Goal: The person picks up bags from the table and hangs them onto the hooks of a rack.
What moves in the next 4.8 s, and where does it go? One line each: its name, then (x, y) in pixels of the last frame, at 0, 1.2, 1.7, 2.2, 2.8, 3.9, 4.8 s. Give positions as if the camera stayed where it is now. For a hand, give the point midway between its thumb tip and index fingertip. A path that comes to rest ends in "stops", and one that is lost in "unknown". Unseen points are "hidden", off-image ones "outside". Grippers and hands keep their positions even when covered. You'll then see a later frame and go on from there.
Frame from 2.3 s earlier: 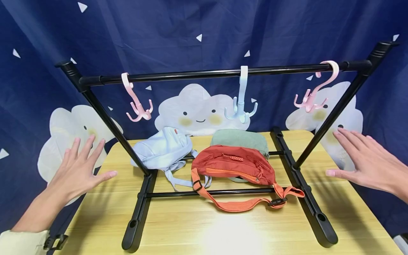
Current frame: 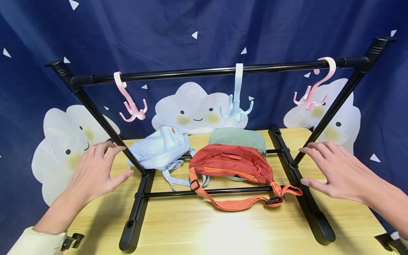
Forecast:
left hand: (124, 161) (145, 166) (157, 170) (171, 173) (184, 178) (210, 195) (218, 204)
right hand: (302, 166) (280, 174) (273, 179) (268, 184) (261, 192) (254, 201) (251, 206)

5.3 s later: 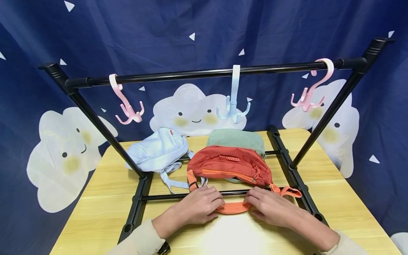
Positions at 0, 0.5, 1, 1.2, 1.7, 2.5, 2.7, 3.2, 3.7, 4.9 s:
left hand: (221, 211) (223, 209) (222, 209) (222, 208) (223, 208) (227, 203) (227, 202) (229, 201) (231, 195) (232, 182)
right hand: (247, 210) (245, 207) (244, 209) (244, 209) (245, 209) (247, 206) (248, 201) (249, 196) (253, 194) (256, 191)

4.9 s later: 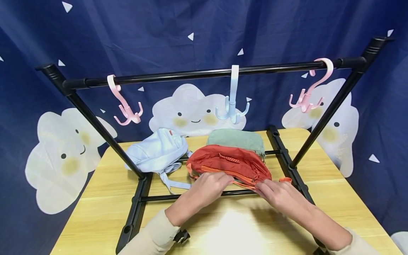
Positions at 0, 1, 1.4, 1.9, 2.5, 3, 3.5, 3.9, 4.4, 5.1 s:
red waist bag with orange strap: (229, 164) (231, 162) (233, 167) (238, 169) (246, 172) (253, 172) (260, 173) (265, 174) (274, 173) (285, 171)
left hand: (232, 182) (235, 176) (237, 173) (239, 169) (241, 163) (245, 159) (250, 155) (253, 151) (261, 144) (271, 132)
right hand: (256, 191) (260, 184) (265, 180) (268, 174) (273, 166) (278, 163) (286, 159) (291, 156) (302, 151) (315, 141)

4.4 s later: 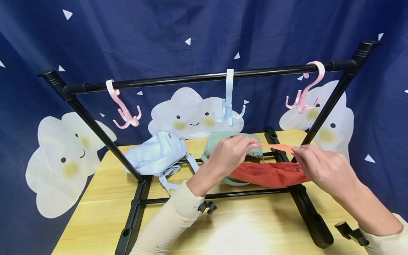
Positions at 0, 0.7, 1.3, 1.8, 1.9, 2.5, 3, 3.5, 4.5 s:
red waist bag with orange strap: (270, 174) (281, 171) (290, 167) (296, 162) (298, 161) (304, 154) (306, 151) (306, 151) (305, 154)
left hand: (257, 145) (266, 133) (275, 120) (280, 110) (281, 108) (284, 96) (287, 89) (286, 88) (285, 93)
right hand: (297, 152) (309, 142) (319, 132) (327, 125) (330, 124) (338, 111) (342, 105) (339, 106) (334, 110)

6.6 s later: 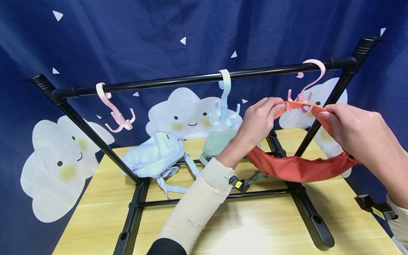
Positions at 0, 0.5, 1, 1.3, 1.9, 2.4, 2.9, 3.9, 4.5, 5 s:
red waist bag with orange strap: (302, 167) (301, 169) (300, 170) (298, 171) (294, 172) (295, 173) (295, 173) (290, 173) stops
left hand: (283, 105) (282, 107) (278, 112) (274, 114) (268, 119) (266, 122) (261, 124) (256, 128) (252, 133) (251, 138)
right hand: (326, 115) (324, 118) (325, 117) (325, 117) (327, 117) (332, 118) (332, 119) (327, 124) (330, 127) (320, 137)

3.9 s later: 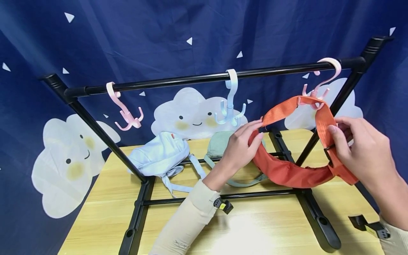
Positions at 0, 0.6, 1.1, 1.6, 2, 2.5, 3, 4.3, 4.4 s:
left hand: (263, 128) (259, 133) (257, 138) (252, 142) (250, 148) (246, 152) (241, 156) (232, 171) (232, 172)
right hand: (335, 124) (339, 127) (329, 137) (313, 145) (294, 155) (277, 162) (262, 174) (248, 186) (249, 186)

